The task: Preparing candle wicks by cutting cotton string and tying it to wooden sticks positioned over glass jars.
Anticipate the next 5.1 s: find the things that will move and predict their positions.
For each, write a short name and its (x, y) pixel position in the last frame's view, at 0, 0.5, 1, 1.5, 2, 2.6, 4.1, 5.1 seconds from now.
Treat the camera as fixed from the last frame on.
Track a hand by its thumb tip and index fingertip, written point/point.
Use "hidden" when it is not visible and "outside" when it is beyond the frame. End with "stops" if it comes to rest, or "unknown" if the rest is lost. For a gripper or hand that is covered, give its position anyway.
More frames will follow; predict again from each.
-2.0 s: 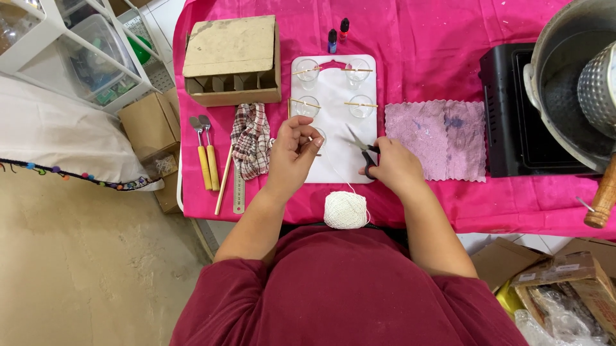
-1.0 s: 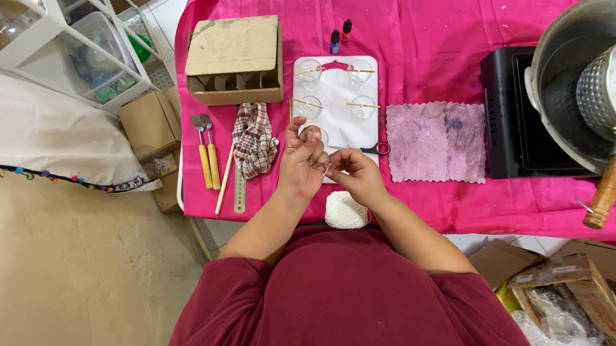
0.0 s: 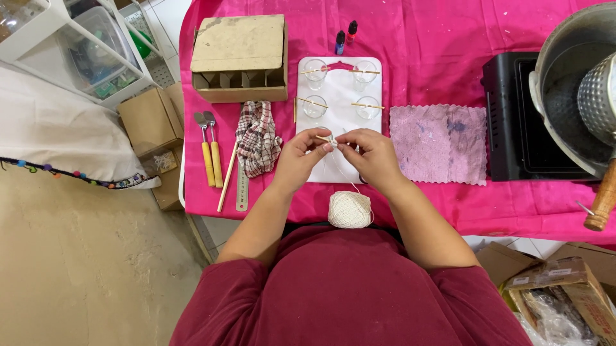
left hand: (332, 147)/(329, 131) (322, 140)/(321, 132) (321, 139)/(322, 131) (331, 152)/(331, 148) (332, 153)/(331, 151) (341, 157)/(337, 149) (330, 144)/(333, 132) (307, 139)/(310, 133)
right hand: (339, 145)/(336, 139) (338, 146)/(338, 137) (337, 141)/(339, 135) (337, 153)/(341, 151) (337, 156)/(341, 154) (342, 151)/(344, 151) (342, 141)/(345, 140) (335, 138)/(334, 132)

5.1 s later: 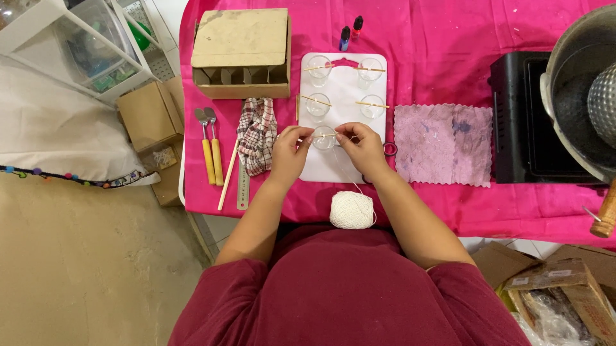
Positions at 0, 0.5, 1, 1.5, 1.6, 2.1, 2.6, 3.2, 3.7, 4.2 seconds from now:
black-handled scissors: (367, 148) (367, 148) (367, 148) (367, 148) (367, 148) (368, 154) (385, 149) (385, 197) stops
left hand: (310, 138)/(313, 131) (305, 159)/(300, 120) (321, 159)/(301, 124) (317, 164)/(294, 127) (306, 159)/(284, 131) (343, 185)/(357, 178) (347, 179)/(352, 175) (330, 183)/(337, 176) (326, 176)/(334, 173) (293, 144)/(297, 137)
right hand: (338, 137)/(337, 130) (349, 140)/(346, 125) (333, 160)/(329, 140) (352, 148)/(344, 130) (363, 145)/(356, 127) (377, 164)/(370, 146) (391, 159)/(386, 143) (365, 148)/(363, 140) (362, 145)/(366, 148) (376, 174)/(378, 173)

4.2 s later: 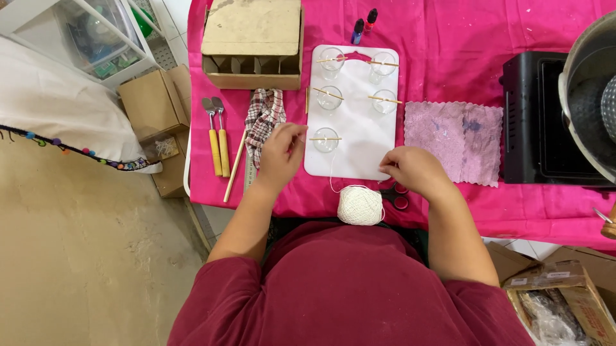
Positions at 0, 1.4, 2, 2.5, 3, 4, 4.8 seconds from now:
small clear glass jar: hidden hidden hidden (273, 24) (340, 87) (363, 135) (363, 135)
left hand: (302, 136)/(307, 129) (258, 48)/(253, 30) (260, 52)/(263, 32) (259, 51)/(263, 30) (264, 65)/(271, 57) (303, 114)/(307, 88) (303, 115)/(303, 86)
right hand: (384, 169)/(386, 169) (269, 42)/(272, 25) (273, 22)/(274, 25) (278, 40)/(276, 36) (346, 104)/(348, 98) (362, 152)/(367, 134) (360, 155)/(369, 133)

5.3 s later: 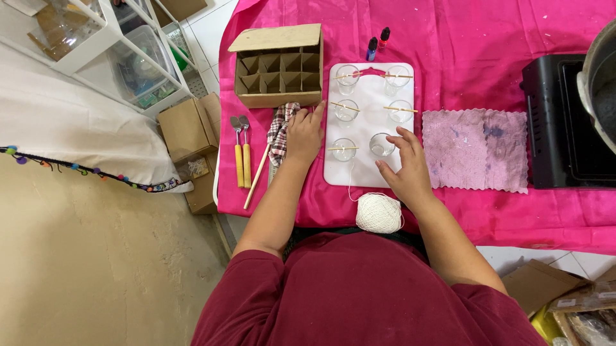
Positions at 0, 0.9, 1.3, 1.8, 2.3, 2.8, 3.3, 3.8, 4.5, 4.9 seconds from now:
thin wooden stick: (325, 114) (372, 145) (387, 139) (383, 140) stops
left hand: (321, 124)/(322, 102) (356, 145)/(357, 134) (358, 160)/(360, 148) (348, 164)/(353, 156) (347, 165)/(354, 157) (351, 169)/(359, 162) (350, 184)/(354, 176) (363, 183)/(353, 182) (372, 189)/(362, 189) (374, 181)/(368, 181)
right hand: (379, 162)/(388, 139) (383, 146)/(389, 136) (399, 140)/(400, 136) (407, 139)/(402, 132) (396, 142)/(397, 138) (400, 142)/(406, 130) (401, 152)/(403, 148) (384, 168)/(383, 158) (371, 182)/(374, 174) (395, 166)/(399, 161)

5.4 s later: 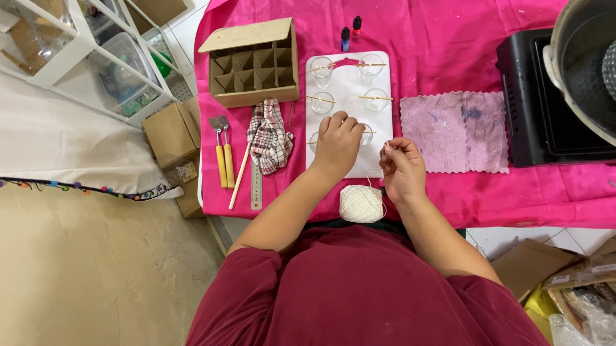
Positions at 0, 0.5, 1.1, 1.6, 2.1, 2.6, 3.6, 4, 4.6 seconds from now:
thin wooden stick: (364, 133) (364, 134) (354, 168) (359, 167) (359, 166) (356, 159) (363, 180) (357, 166) (363, 179)
left hand: (358, 128)/(361, 129) (360, 141)/(362, 137) (356, 171)/(357, 159) (355, 172)/(358, 165) (357, 168)/(358, 167) (348, 158)/(350, 158) (355, 179)/(356, 180) (347, 164)/(352, 164) (352, 177)/(356, 178)
right hand: (385, 148)/(393, 143) (385, 151)/(392, 145) (358, 174)/(373, 151) (363, 168)/(369, 159) (360, 169)/(365, 159) (358, 170)/(358, 166) (360, 180)/(359, 178) (358, 177)/(354, 174) (369, 177)/(366, 175)

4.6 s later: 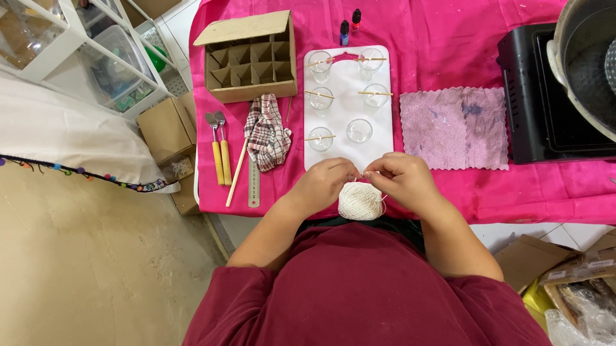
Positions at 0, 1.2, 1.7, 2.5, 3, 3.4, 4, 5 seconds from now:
thin wooden stick: (363, 174) (363, 173) (356, 168) (350, 163) (354, 165) (357, 173) (354, 182) (360, 164)
left hand: (352, 173)/(356, 173) (357, 177)/(356, 170) (351, 170)/(354, 163) (349, 164)/(352, 160) (354, 168)/(354, 161) (355, 174)/(358, 178) (359, 189)/(363, 193) (358, 168)/(356, 165)
right hand: (369, 172)/(366, 170) (357, 177)/(358, 173) (358, 169)/(358, 165) (355, 174)/(355, 173) (361, 167)/(358, 167) (363, 171)/(363, 168) (355, 183)/(361, 169) (365, 164)/(359, 166)

